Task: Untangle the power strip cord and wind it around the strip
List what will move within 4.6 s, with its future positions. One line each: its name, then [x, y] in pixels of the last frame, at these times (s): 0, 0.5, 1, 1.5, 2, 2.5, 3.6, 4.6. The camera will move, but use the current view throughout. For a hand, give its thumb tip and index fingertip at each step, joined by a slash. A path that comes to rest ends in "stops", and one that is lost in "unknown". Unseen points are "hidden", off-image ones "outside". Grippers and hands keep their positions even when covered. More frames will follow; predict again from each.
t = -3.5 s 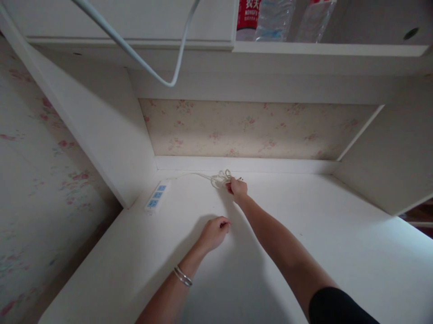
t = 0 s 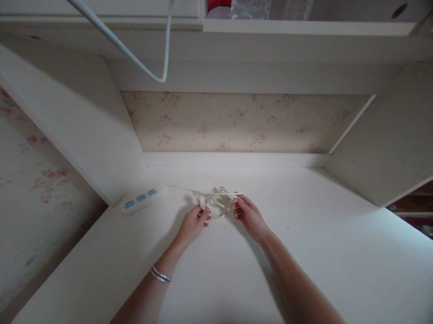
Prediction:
white power strip with cord: [216, 200] [217, 199] [218, 199] [217, 199] [217, 197] [218, 197] [216, 205] [205, 201]
left hand: [209, 209]/[210, 212] [206, 205]/[205, 204] [212, 213]/[212, 218] [215, 215]/[216, 213] [207, 208]/[208, 206] [204, 205]/[207, 200] [217, 220]/[217, 208] [196, 201]/[199, 206]
right hand: [239, 198]/[234, 198] [224, 220]/[220, 218] [222, 220]/[218, 219] [224, 216]/[219, 213] [222, 218]/[216, 209] [240, 201]/[237, 215] [246, 196]/[235, 197] [240, 198]/[238, 198]

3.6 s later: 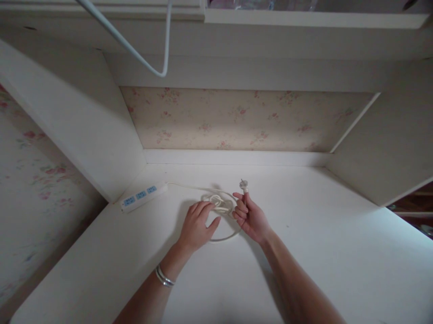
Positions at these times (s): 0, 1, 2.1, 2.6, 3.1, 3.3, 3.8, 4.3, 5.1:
white power strip with cord: [216, 202] [205, 199] [215, 205] [214, 206] [215, 203] [215, 205] [214, 201] stops
left hand: [218, 218]/[218, 206] [196, 199]/[200, 203] [216, 211]/[219, 210] [206, 206]/[209, 209] unknown
right hand: [246, 194]/[235, 195] [241, 197]/[238, 196] [227, 203]/[225, 215] [229, 205]/[225, 215] [237, 199]/[235, 206] [237, 199]/[234, 202] [230, 204]/[225, 198] [236, 198]/[230, 200] [220, 212]/[212, 224]

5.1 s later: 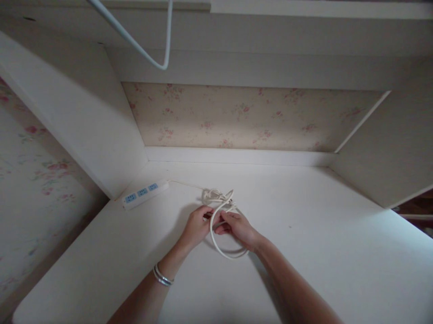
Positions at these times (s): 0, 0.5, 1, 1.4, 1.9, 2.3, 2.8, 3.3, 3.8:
white power strip with cord: [218, 200] [208, 193] [210, 191] [212, 189] [214, 202] [219, 204] [213, 199] [210, 200] [214, 198]
left hand: [219, 216]/[220, 215] [203, 206]/[199, 200] [202, 201]/[201, 192] [205, 204]/[206, 191] [219, 222]/[230, 223] [218, 223]/[228, 226] [212, 215]/[212, 217] [219, 216]/[215, 208] [220, 224]/[221, 216]
right hand: [222, 211]/[213, 223] [240, 202]/[234, 211] [262, 192]/[258, 190] [234, 208]/[236, 191] [233, 203]/[227, 198] [234, 204]/[233, 203] [226, 216]/[222, 214] [222, 217]/[217, 219] [215, 221]/[212, 225]

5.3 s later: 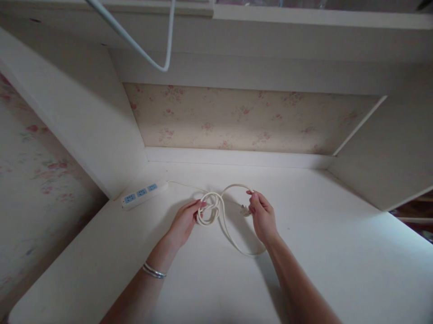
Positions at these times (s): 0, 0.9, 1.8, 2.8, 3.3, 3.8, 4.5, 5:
white power strip with cord: [212, 207] [212, 207] [215, 205] [206, 198] [204, 199] [207, 203] [212, 209] [213, 210]
left hand: [203, 202]/[206, 203] [206, 206]/[203, 204] [210, 209]/[208, 210] [195, 204]/[201, 200] [191, 204]/[198, 201] [195, 207]/[202, 205] [197, 212]/[205, 200] [202, 211]/[200, 195]
right hand: [255, 195]/[248, 194] [263, 194]/[261, 206] [290, 192]/[285, 204] [255, 200]/[265, 216] [240, 210]/[252, 223] [245, 201]/[247, 207] [263, 200]/[266, 210] [244, 214]/[255, 223]

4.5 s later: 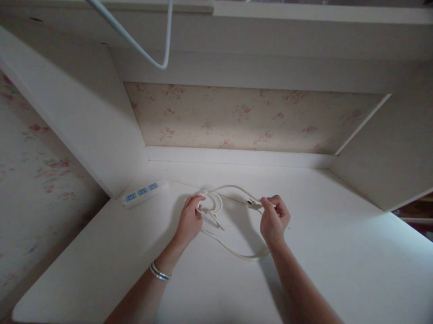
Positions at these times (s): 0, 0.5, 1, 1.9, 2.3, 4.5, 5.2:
white power strip with cord: [212, 209] [214, 210] [215, 219] [216, 224] [212, 217] [230, 220] [229, 215]
right hand: [264, 199]/[267, 210] [244, 214]/[255, 223] [247, 209]/[255, 219] [236, 208]/[229, 200] [233, 211]/[228, 209] [248, 198]/[253, 186] [250, 200]/[250, 199]

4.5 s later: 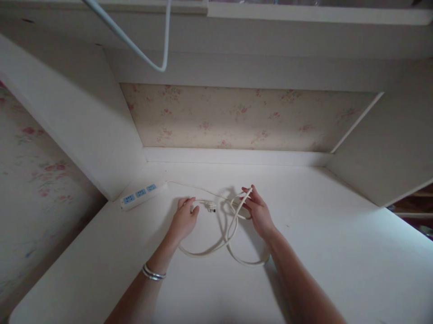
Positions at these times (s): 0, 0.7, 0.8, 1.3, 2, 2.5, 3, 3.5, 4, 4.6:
white power strip with cord: [229, 220] [228, 215] [227, 209] [213, 193] [215, 197] [211, 194] [212, 199] [216, 206] [222, 206] [216, 207]
left hand: [198, 207]/[197, 198] [216, 249]/[215, 249] [218, 235]/[217, 236] [201, 202]/[203, 206] [186, 198]/[191, 197] [191, 201]/[195, 199] [185, 204]/[193, 197] [202, 206]/[202, 200] [211, 213]/[214, 207] [191, 202]/[190, 196]
right hand: [246, 197]/[250, 185] [248, 199]/[248, 198] [249, 197]/[250, 195] [211, 226]/[212, 218] [282, 210]/[273, 205] [230, 204]/[225, 195] [229, 208]/[224, 204] [234, 201]/[233, 200] [238, 196]/[241, 196] [257, 194]/[257, 191]

